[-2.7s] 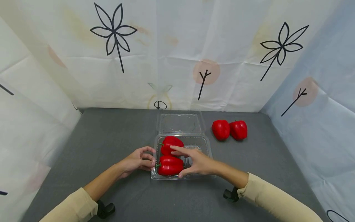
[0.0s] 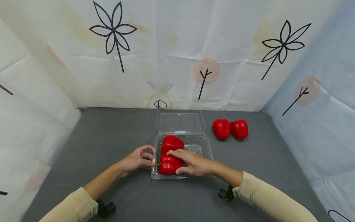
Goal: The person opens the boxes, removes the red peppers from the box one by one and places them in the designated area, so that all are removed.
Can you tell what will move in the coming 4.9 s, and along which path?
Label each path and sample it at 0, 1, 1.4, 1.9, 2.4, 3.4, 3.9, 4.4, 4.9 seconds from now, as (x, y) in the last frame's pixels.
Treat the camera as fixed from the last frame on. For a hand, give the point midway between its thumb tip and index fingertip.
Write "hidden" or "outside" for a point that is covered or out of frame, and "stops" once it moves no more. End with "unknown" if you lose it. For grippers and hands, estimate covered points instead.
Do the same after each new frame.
red bell pepper: (171, 165) (171, 164) (171, 164) (172, 164) (172, 163) (180, 157) (204, 146) (228, 147) (242, 148)
right hand: (170, 164) (170, 164) (171, 164) (172, 163) (174, 160) (183, 153) (209, 144) (232, 145) (245, 146)

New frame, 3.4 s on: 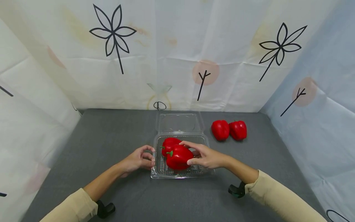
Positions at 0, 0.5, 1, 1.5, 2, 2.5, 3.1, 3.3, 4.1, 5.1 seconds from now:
red bell pepper: (180, 158) (203, 146) (226, 147) (240, 149) (244, 149) stops
right hand: (182, 154) (208, 144) (231, 146) (244, 147) (248, 147) (247, 145) (225, 136) (213, 136) (183, 144) (171, 149)

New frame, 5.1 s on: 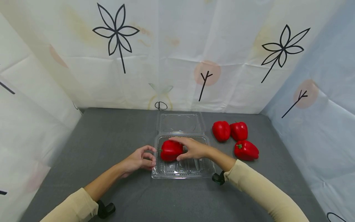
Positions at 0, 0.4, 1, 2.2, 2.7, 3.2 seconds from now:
red bell pepper: (172, 151) (171, 151) (177, 153) (216, 141) (226, 144) (224, 147)
right hand: (172, 150) (172, 149) (177, 151) (220, 141) (230, 144) (228, 148)

